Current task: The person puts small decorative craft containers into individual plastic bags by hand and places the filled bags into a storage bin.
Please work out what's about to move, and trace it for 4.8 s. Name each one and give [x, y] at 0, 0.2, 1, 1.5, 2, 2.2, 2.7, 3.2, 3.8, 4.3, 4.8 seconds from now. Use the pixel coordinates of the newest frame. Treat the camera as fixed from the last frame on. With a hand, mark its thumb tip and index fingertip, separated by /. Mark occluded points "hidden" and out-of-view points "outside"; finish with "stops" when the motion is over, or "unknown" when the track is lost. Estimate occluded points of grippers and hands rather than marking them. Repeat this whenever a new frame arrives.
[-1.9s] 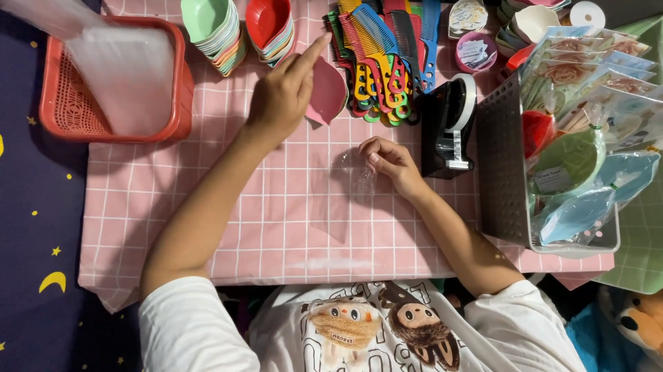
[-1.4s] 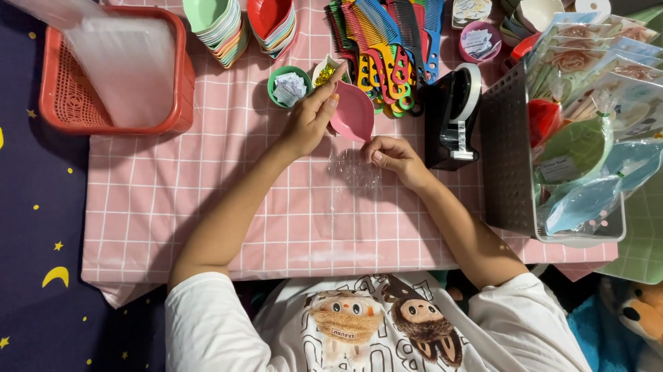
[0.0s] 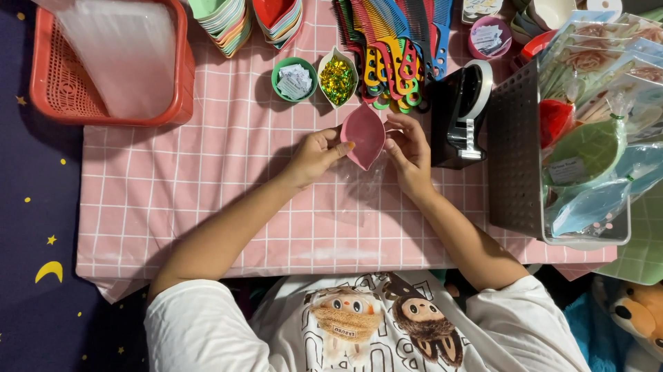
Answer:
pink leaf-shaped dish: [364, 135] [364, 136] [362, 137] [362, 138] [363, 139] [365, 140] [368, 139] [370, 131] [369, 142] [359, 154] [358, 156]
clear plastic bag: [363, 184] [352, 187] [347, 188] [347, 189] [344, 190] [347, 192] [351, 192] [353, 171] [338, 179] [337, 180] [348, 174]
small white paper label: hidden hidden hidden [281, 72] [363, 123] [363, 134] [364, 142] [365, 131] [365, 143] [358, 156] [357, 155]
left hand: [357, 144]/[357, 141] [358, 143]/[357, 140] [280, 82]/[285, 64] [285, 78]/[284, 68] [355, 115]/[355, 114] [358, 126]/[358, 125] [363, 128]/[361, 130] [351, 145]/[345, 118] [358, 158]/[362, 131] [354, 147]/[357, 124] [353, 136]/[360, 124]
right hand: [392, 138]/[394, 113] [391, 139]/[391, 111] [380, 144]/[384, 117] [379, 145]/[383, 117] [379, 144]/[383, 113] [378, 144]/[381, 112] [380, 142]/[381, 112] [382, 142]/[389, 110] [381, 152]/[391, 102] [382, 160]/[380, 116] [375, 149]/[376, 123]

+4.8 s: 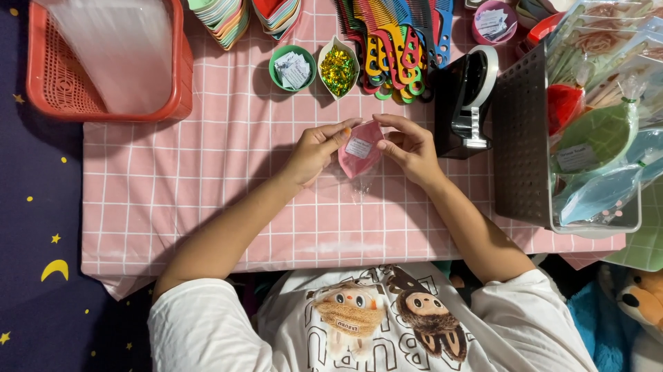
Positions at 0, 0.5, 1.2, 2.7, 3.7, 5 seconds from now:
pink leaf-shaped dish: [359, 149] [361, 160] [362, 163] [357, 158] [360, 171] [365, 182]
clear plastic bag: [350, 167] [355, 166] [357, 167] [357, 160] [360, 171] [365, 179]
small white paper label: [358, 148] [357, 160] [357, 162] [357, 159] [357, 171] [365, 184]
left hand: [354, 128]/[361, 116] [349, 125]/[360, 116] [360, 138]/[371, 129] [336, 123]/[350, 114] [371, 146]/[368, 136] [370, 146]/[370, 145]
right hand: [377, 141]/[377, 114] [377, 136]/[379, 129] [385, 131]/[386, 134] [380, 135]/[377, 116] [379, 134]/[368, 150] [385, 131]/[381, 144]

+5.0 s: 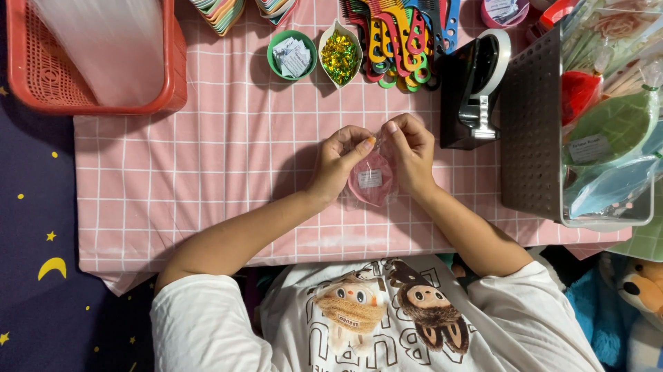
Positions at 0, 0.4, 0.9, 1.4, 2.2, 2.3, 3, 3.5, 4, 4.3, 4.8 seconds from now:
pink leaf-shaped dish: [370, 177] [368, 172] [368, 171] [374, 173] [374, 170] [376, 170] [376, 189] [373, 194] [376, 183] [377, 192] [366, 203]
clear plastic bag: [370, 174] [367, 171] [366, 170] [372, 173] [373, 169] [375, 169] [376, 187] [373, 193] [376, 183] [377, 192] [366, 202]
left hand: [375, 139]/[375, 138] [358, 123]/[357, 124] [355, 116]/[351, 109] [374, 136]/[374, 135] [374, 136]/[372, 135] [371, 134]/[372, 134] [371, 139]/[373, 136] [370, 144]/[368, 133] [381, 151]/[386, 137] [380, 166]/[385, 152] [362, 187]/[369, 180]
right hand: [390, 123]/[386, 136] [378, 132]/[364, 142] [378, 133]/[367, 145] [383, 132]/[376, 146] [382, 137]/[370, 141] [382, 138]/[372, 144] [371, 148]/[370, 159] [358, 162]/[367, 161] [382, 146]/[363, 141] [372, 153]/[355, 138] [363, 168]/[350, 171]

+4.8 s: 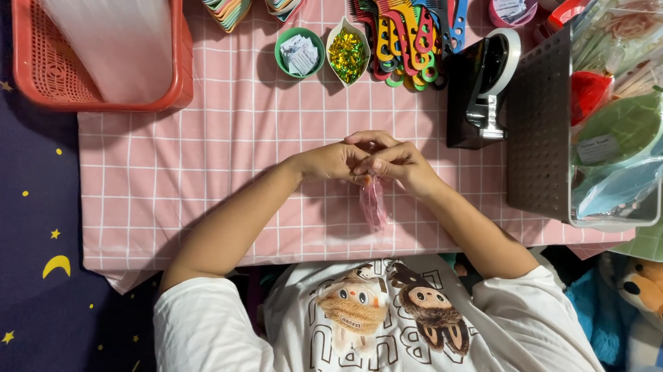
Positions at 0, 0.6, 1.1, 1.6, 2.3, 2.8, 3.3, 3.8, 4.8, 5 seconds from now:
pink leaf-shaped dish: [373, 202] [348, 183] [342, 190] [339, 188] [352, 178] [373, 164] [375, 164] [369, 177] [352, 171] [354, 168]
clear plastic bag: [373, 200] [348, 182] [342, 187] [339, 186] [351, 176] [372, 164] [374, 164] [369, 176] [351, 171] [352, 168]
small white paper label: hidden [348, 191] [338, 197] [336, 196] [350, 185] [371, 174] [373, 172] [365, 183] [345, 175] [346, 174]
gold twist tie: hidden hidden hidden [344, 29] [363, 58] [370, 127] [365, 133] [364, 148] [364, 139] [365, 137]
left hand: [368, 185]/[375, 178] [346, 165]/[355, 165] [340, 167]/[351, 164] [339, 162]/[351, 163] [346, 149]/[357, 147] [365, 139]/[364, 127] [370, 135]/[365, 123] [367, 147]/[365, 122] [361, 140]/[365, 134] [362, 139]/[365, 133]
right hand: [371, 166]/[357, 170] [400, 140]/[390, 114] [361, 32]/[352, 36] [357, 29]/[348, 29] [363, 48]/[365, 42] [369, 129]/[379, 128] [366, 133]/[370, 130] [362, 148]/[365, 137] [364, 143]/[370, 139] [365, 140]/[371, 136]

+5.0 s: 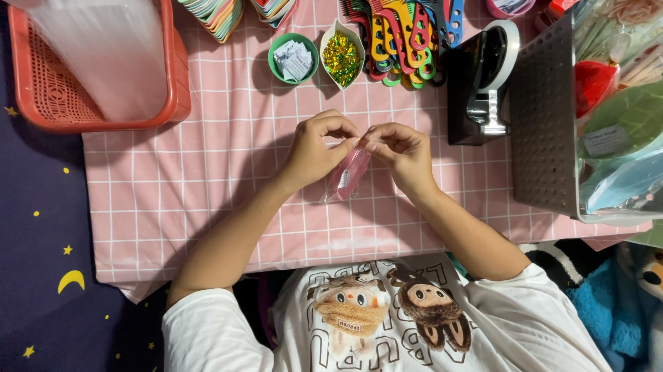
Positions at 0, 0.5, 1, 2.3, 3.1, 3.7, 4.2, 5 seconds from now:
pink leaf-shaped dish: [352, 173] [363, 171] [361, 167] [350, 181] [358, 167] [410, 141] [496, 135] [644, 124]
clear plastic bag: [350, 173] [362, 172] [360, 168] [350, 181] [358, 165] [411, 139] [497, 133] [644, 124]
small white paper label: [344, 179] hidden hidden [343, 186] [353, 174] [403, 147] [481, 138] [613, 124]
gold twist tie: [362, 141] [373, 145] [371, 137] [369, 146] [371, 134] [437, 113] hidden hidden
left hand: [358, 143]/[362, 137] [365, 148]/[372, 146] [363, 139]/[373, 141] [368, 154]/[364, 149] [369, 143]/[366, 132] [353, 124]/[354, 123] [362, 147]/[367, 129] [360, 147]/[364, 130]
right hand: [361, 144]/[367, 140] [368, 141]/[377, 137] [370, 138]/[375, 129] [372, 141]/[378, 117] [386, 120]/[383, 110] [420, 139]/[436, 110] unknown

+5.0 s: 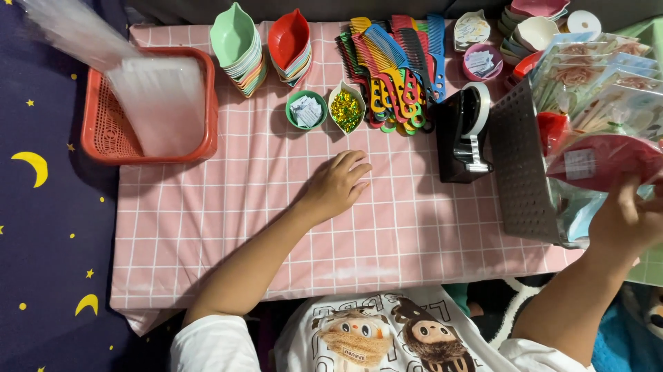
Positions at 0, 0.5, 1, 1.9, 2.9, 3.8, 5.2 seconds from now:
pink leaf-shaped dish: [603, 162] [584, 163] stops
clear plastic bag: [603, 162] [585, 163] [590, 165] stops
clear plastic bag: hidden hidden hidden [142, 117] [361, 211] [366, 209] [365, 202]
left hand: [365, 182]/[368, 168] [366, 184]/[369, 169] [366, 191]/[370, 167] [142, 89]/[123, 72] [369, 170]/[367, 164] [365, 168]/[350, 181] [292, 81]/[295, 81]
right hand: [637, 172]/[642, 177] [610, 167]/[619, 142] unknown

